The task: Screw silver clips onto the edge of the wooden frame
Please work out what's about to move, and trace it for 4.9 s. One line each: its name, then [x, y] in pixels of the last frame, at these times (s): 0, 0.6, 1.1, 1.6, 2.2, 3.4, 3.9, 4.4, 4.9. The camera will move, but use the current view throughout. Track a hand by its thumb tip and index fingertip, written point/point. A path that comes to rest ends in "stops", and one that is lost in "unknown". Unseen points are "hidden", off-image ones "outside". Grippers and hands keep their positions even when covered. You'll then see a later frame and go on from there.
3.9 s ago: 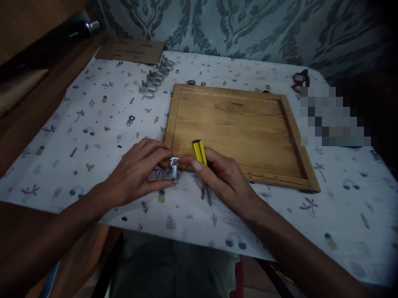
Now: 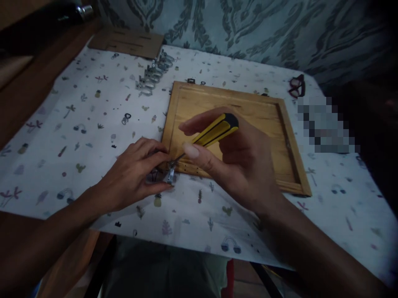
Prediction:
yellow and black screwdriver: [204, 139] [193, 130] [184, 150] hidden [187, 126] [198, 122] [207, 124] [191, 141] [192, 138]

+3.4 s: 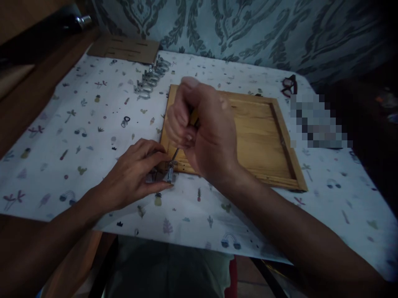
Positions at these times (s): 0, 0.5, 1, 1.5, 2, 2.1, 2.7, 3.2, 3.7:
yellow and black screwdriver: [192, 122] [200, 123] [186, 139] [188, 136] [186, 137] [187, 137] [184, 143] [187, 144] [211, 142]
right hand: [174, 48]/[191, 124] [219, 45]/[198, 127] [185, 116]/[173, 132] [159, 135]/[196, 144] [174, 148]/[187, 149] [172, 143]/[193, 147] [171, 157]/[176, 156] [166, 153]/[191, 157] [187, 152]/[201, 151]

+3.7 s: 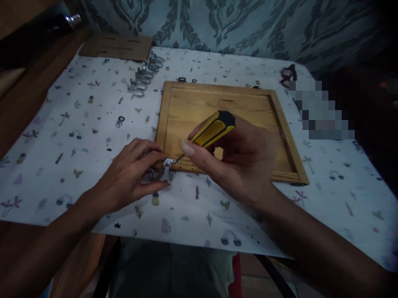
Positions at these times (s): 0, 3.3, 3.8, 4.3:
yellow and black screwdriver: [202, 139] [163, 131] hidden hidden
left hand: [167, 182]/[169, 158] [149, 118]/[161, 96] unknown
right hand: [177, 151]/[193, 148] [182, 171]/[173, 165] stops

